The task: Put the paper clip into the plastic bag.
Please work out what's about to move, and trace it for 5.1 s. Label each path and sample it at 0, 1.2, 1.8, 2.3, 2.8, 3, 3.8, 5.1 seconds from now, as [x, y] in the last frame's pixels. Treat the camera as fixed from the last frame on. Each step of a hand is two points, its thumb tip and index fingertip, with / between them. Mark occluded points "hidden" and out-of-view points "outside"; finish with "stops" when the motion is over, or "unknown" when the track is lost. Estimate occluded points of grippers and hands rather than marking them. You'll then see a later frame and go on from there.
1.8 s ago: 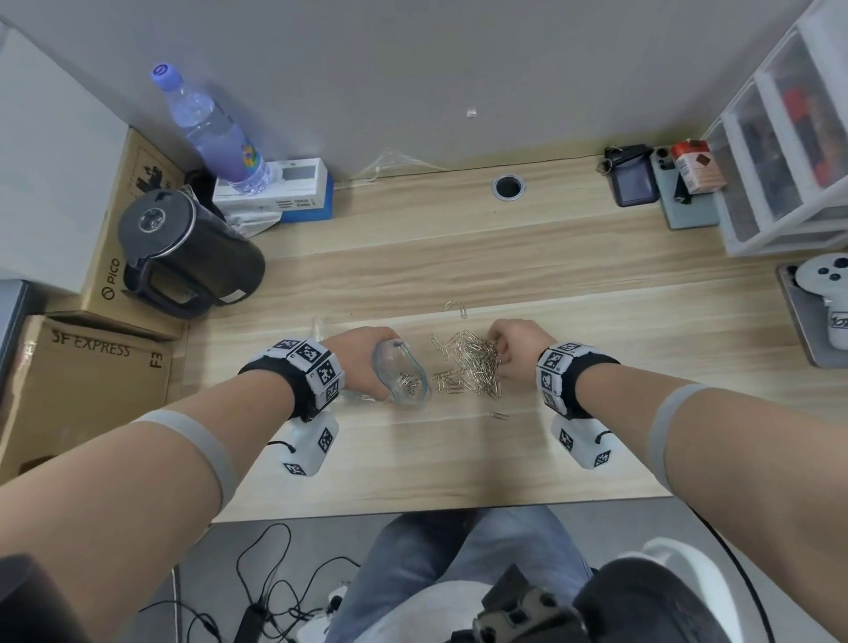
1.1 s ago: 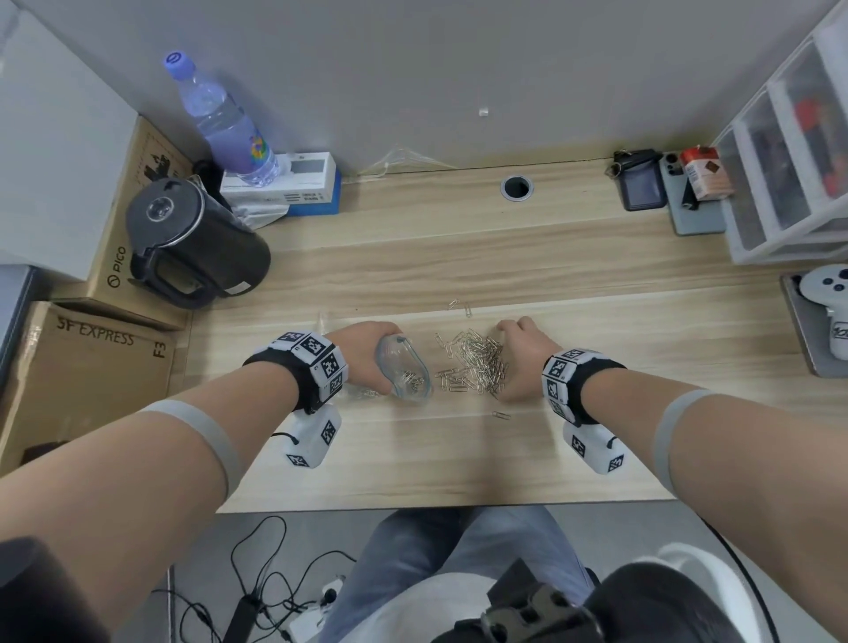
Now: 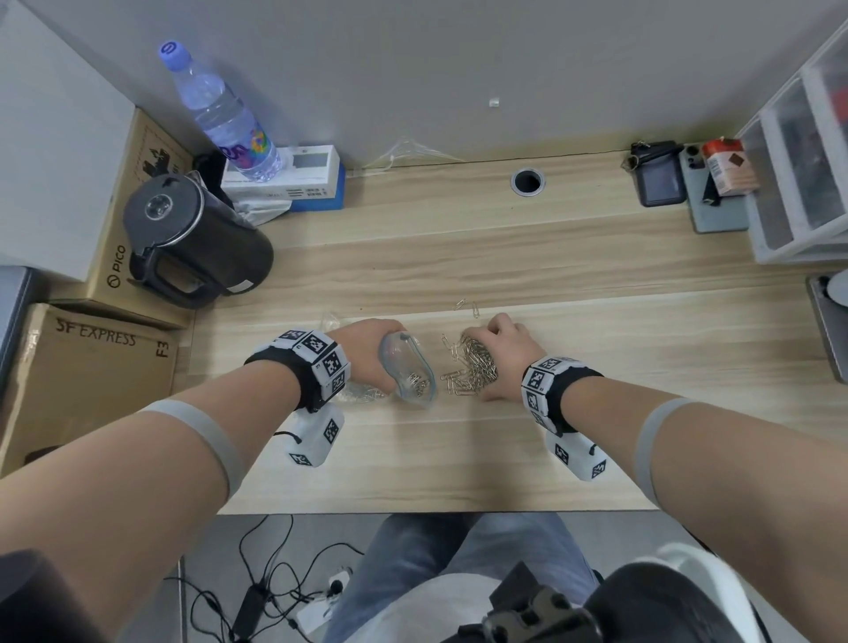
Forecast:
clear zip plastic bag: [401, 370] [402, 367] [389, 371] [385, 375] [383, 379] [382, 382] [384, 381] [394, 379]
bunch of metal paper clips: [474, 366] [462, 360] [464, 364] [466, 366] [455, 370] [443, 377] [472, 372] [480, 377]
left hand: [393, 386]/[408, 343] [397, 389]/[408, 329] [387, 394]/[401, 337] [377, 399]/[392, 341] [378, 400]/[392, 345] [377, 401]/[389, 349] [376, 402]/[390, 348] [390, 396]/[402, 342]
right hand: [478, 397]/[465, 334] [464, 354]/[460, 351] [389, 377]/[382, 373] [468, 331]/[466, 299] [444, 372]/[443, 341] [441, 390]/[423, 358] [473, 407]/[463, 342] [477, 366]/[471, 367]

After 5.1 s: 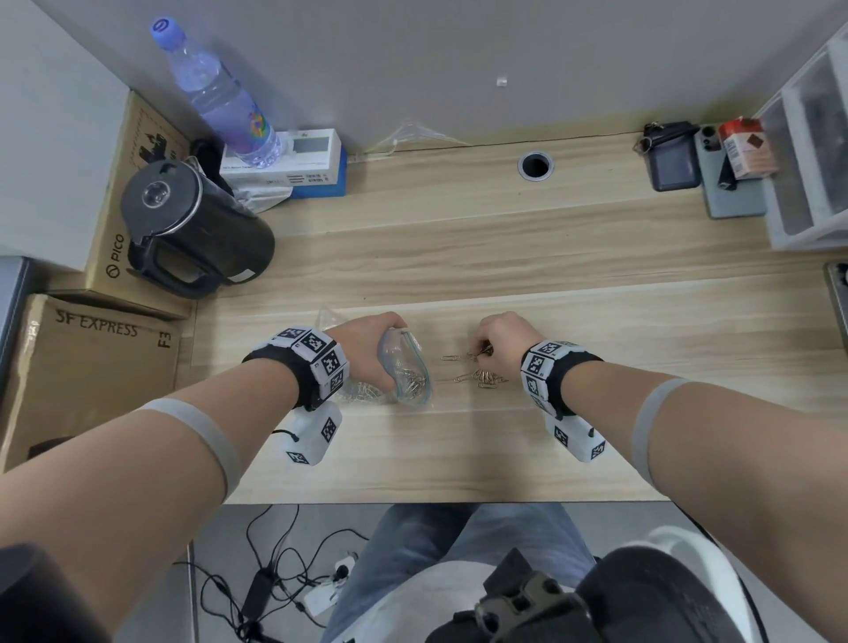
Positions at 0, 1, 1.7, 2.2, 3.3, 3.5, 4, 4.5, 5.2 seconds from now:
bunch of metal paper clips: [486, 367] [490, 370] [485, 365] [481, 362] hidden hidden [484, 369] [484, 369] [468, 362]
right hand: [483, 357]/[477, 358] [443, 337]/[435, 329] [488, 394]/[475, 340] [475, 379]/[468, 353] [443, 359]/[439, 358] [396, 374]/[392, 368] [453, 338]/[448, 335] [516, 380]/[488, 324] [461, 388]/[456, 342]

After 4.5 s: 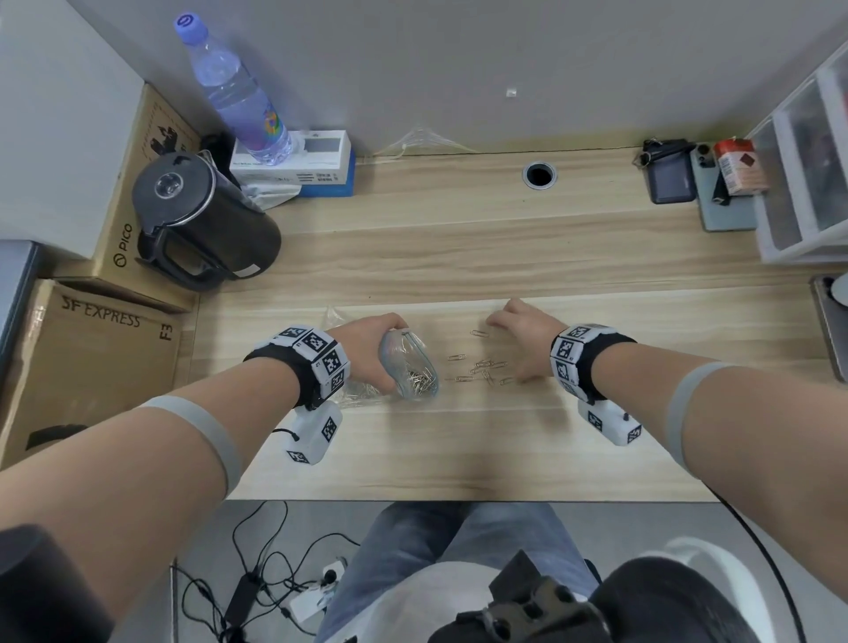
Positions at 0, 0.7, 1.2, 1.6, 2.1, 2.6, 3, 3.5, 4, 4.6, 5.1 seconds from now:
bunch of metal paper clips: [486, 367] [472, 362] [472, 357] [471, 357] [425, 375] stops
right hand: [518, 380]/[491, 325] [464, 387]/[459, 342] [467, 368]/[463, 365] [478, 357]/[466, 360] [404, 349]/[403, 342] [484, 328]/[475, 327] [507, 356]/[492, 355] [489, 349]/[486, 352] [459, 345]/[465, 348] [468, 370]/[467, 364] [466, 358]/[465, 358]

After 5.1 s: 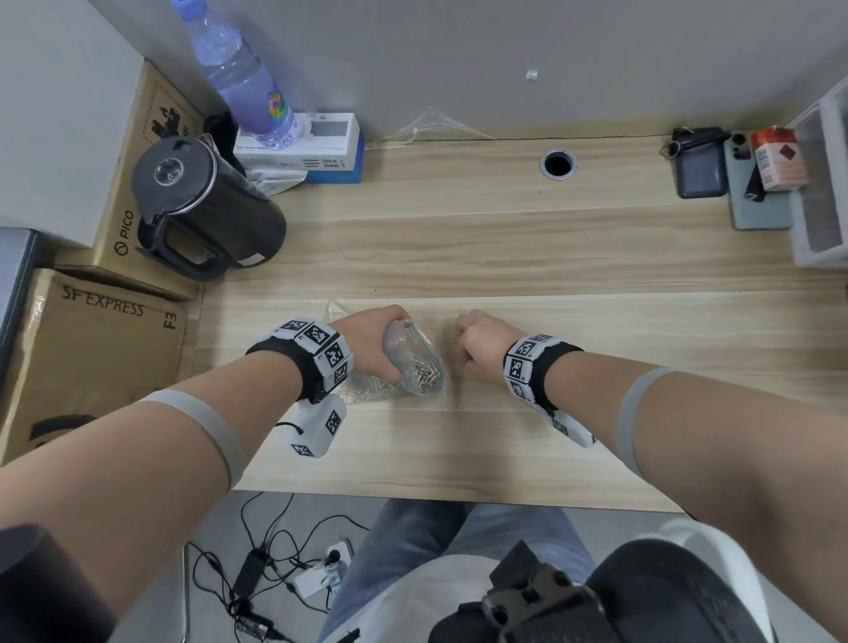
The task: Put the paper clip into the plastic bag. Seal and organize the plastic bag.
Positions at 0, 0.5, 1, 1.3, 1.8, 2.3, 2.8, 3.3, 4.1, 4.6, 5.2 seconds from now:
clear zip plastic bag: [407, 362] [407, 363] [407, 363] [416, 355] [430, 327] [462, 260] [475, 264] [472, 266] [476, 268] [465, 263] [463, 266]
bunch of metal paper clips: [425, 375] [424, 376] [424, 375] [435, 370] [449, 333] [465, 293] [478, 293] [482, 304] [484, 301] [472, 301] [478, 298]
left hand: [406, 382]/[413, 329] [400, 379]/[411, 329] [402, 380]/[413, 329] [411, 374]/[421, 323] [424, 347]/[427, 280] [441, 288]/[425, 199] [443, 271]/[443, 234] [439, 215]/[433, 241] [449, 222]/[444, 246] [431, 226]/[435, 236] [426, 215]/[425, 234]
right hand: [473, 357]/[472, 357] [474, 362]/[470, 364] [479, 356]/[474, 359] [434, 355]/[434, 345] [459, 330]/[477, 343] [505, 221]/[497, 231] [539, 210]/[539, 242] [580, 353]/[570, 344] [572, 343]/[560, 331] [528, 235]/[523, 216] [457, 228]/[470, 182]

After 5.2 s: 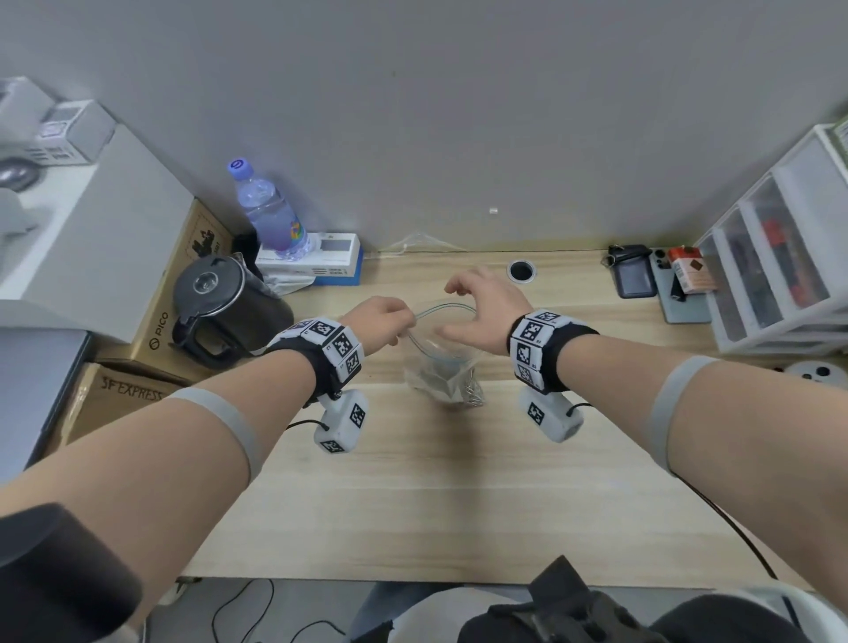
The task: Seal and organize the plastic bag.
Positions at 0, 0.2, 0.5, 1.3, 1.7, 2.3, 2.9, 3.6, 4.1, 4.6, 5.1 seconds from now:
clear zip plastic bag: [444, 358] [442, 362] [443, 361] [446, 349] [445, 352] [447, 353] [448, 352] [452, 354] [456, 352] [462, 344] [456, 336]
bunch of metal paper clips: [457, 384] [459, 390] [453, 378] [454, 362] [454, 365] [455, 364] [455, 369] [459, 371] [462, 371] [462, 365] [454, 364]
left hand: [413, 318]/[413, 332] [411, 337]/[419, 325] [407, 320]/[413, 322] [417, 314]/[415, 311] [424, 316]/[423, 315] [429, 319]/[423, 318] [426, 317]/[423, 320] [425, 318]/[420, 320] [422, 316]/[418, 320] [426, 326]/[414, 303] [434, 344]/[426, 350]
right hand: [437, 329]/[448, 293] [427, 364]/[445, 298] [454, 347]/[456, 323] [443, 313]/[443, 317] [431, 315]/[436, 317] [440, 319]/[444, 321] [461, 319]/[461, 322] [477, 322]/[478, 322] [487, 324]/[488, 325] [490, 326]/[500, 307] [479, 351]/[481, 351]

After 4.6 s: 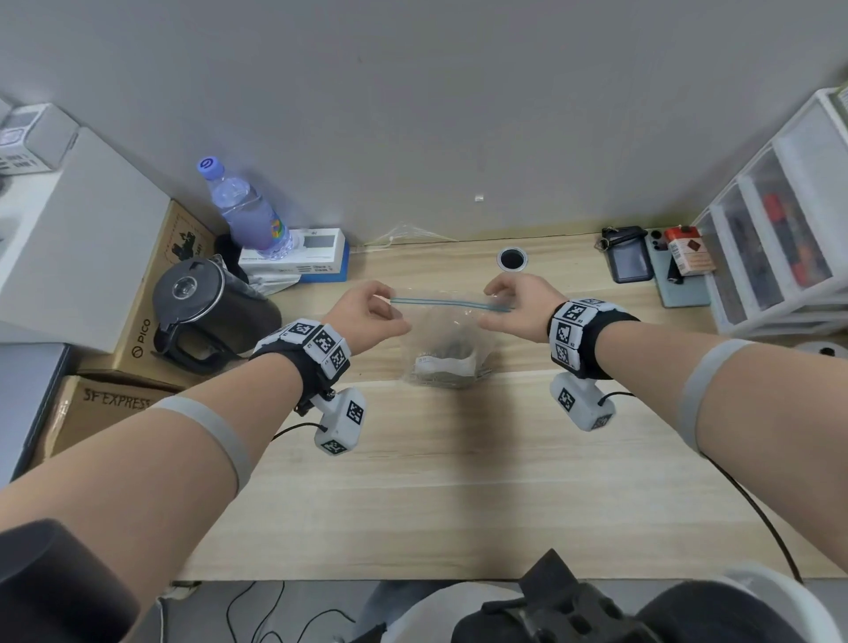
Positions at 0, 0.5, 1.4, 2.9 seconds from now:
clear zip plastic bag: [448, 341] [445, 331] [452, 320] [466, 291]
bunch of metal paper clips: [449, 362] [444, 360] [452, 334] [467, 292]
left hand: [410, 323]/[397, 300] [421, 340]/[415, 346] [437, 355]/[417, 295] [442, 285]/[432, 288]
right hand: [476, 321]/[487, 300] [468, 345]/[470, 345] [475, 348]/[482, 302] [496, 290]/[512, 274]

